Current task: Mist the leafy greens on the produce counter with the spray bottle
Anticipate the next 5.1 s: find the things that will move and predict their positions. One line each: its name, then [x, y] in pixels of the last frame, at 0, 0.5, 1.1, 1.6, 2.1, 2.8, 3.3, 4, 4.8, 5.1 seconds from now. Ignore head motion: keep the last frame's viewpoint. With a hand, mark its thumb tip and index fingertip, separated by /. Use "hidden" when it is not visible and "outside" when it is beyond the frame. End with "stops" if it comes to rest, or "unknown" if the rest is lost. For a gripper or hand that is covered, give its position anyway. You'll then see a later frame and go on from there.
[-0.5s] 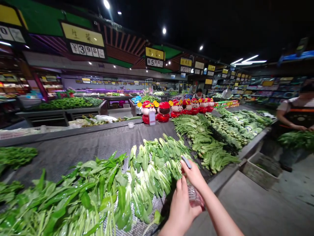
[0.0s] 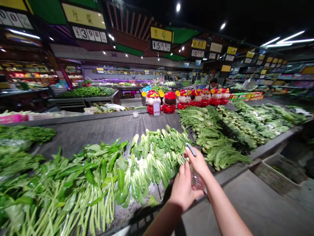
clear spray bottle with gray trigger: [196, 174] [209, 168] [221, 175] [234, 196] [234, 212] [222, 206] [216, 183] [201, 183] [203, 219] [209, 229]
left hand: [203, 196]/[189, 162] [218, 187]/[200, 155] [233, 199]/[211, 161] [250, 228]/[225, 180] outside/[223, 192] outside/[212, 187] [224, 206]/[207, 167] [207, 202]/[192, 168] outside/[196, 197] outside/[200, 204]
right hand: [186, 149]/[185, 155] [199, 144]/[197, 148] [210, 150]/[206, 152] [221, 167]/[218, 171] [220, 178]/[217, 185] [209, 173]/[206, 171] [206, 154]/[204, 160] [191, 155]/[191, 162] [194, 180]/[192, 179] [196, 186]/[195, 193]

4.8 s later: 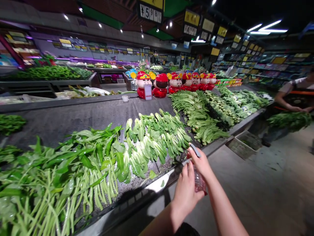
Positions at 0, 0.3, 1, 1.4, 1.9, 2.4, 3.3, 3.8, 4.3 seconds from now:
clear spray bottle with gray trigger: [198, 175] [202, 181] [199, 175] [192, 161] [183, 169] [184, 194] [167, 194] [151, 171] [142, 172]
left hand: [203, 193]/[192, 161] [209, 199]/[195, 166] [206, 194]/[190, 161] [201, 177]/[184, 147] [190, 190]/[175, 154] [189, 220]/[178, 176] [171, 220]/[161, 175] [157, 191]/[145, 154] [149, 189]/[134, 155]
right hand: [190, 149]/[187, 150] [191, 153]/[190, 159] [188, 148]/[186, 154] [181, 135]/[181, 142] [173, 141]/[172, 146] [176, 161]/[174, 164] [159, 161]/[159, 166] [141, 140]/[143, 147] [129, 141]/[132, 146]

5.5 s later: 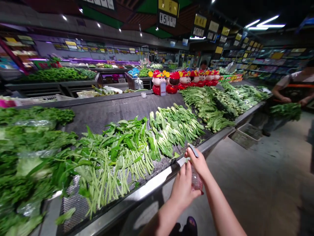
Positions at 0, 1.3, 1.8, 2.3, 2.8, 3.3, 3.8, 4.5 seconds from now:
clear spray bottle with gray trigger: [195, 174] [193, 193] [187, 176] [176, 169] [162, 173] [162, 182] [169, 194] [175, 213]
left hand: [201, 195]/[189, 162] [198, 212]/[184, 181] [190, 192]/[179, 165] [175, 185]/[168, 156] [167, 189]/[157, 158] [164, 198]/[157, 166] [174, 220]/[165, 178] outside/[169, 192]
right hand: [189, 149]/[186, 153] [184, 170]/[179, 162] [179, 152]/[175, 156] [167, 143]/[166, 149] [152, 144]/[151, 148] [151, 152]/[150, 153] [161, 163]/[160, 164] [167, 175]/[166, 180]

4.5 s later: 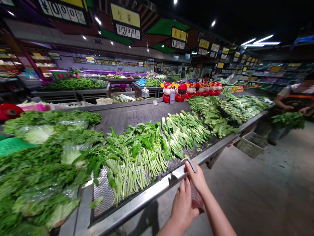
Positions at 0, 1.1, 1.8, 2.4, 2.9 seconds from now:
clear spray bottle with gray trigger: [195, 191] [166, 169] [167, 184] [181, 201] [190, 228]
left hand: [200, 213]/[188, 178] [167, 184]/[161, 158] [170, 205]/[164, 171] [184, 223]/[174, 183] outside/[180, 204]
right hand: [187, 162]/[185, 167] [157, 143]/[157, 149] [161, 156]/[161, 157] [173, 167]/[172, 173] [180, 187]/[177, 194]

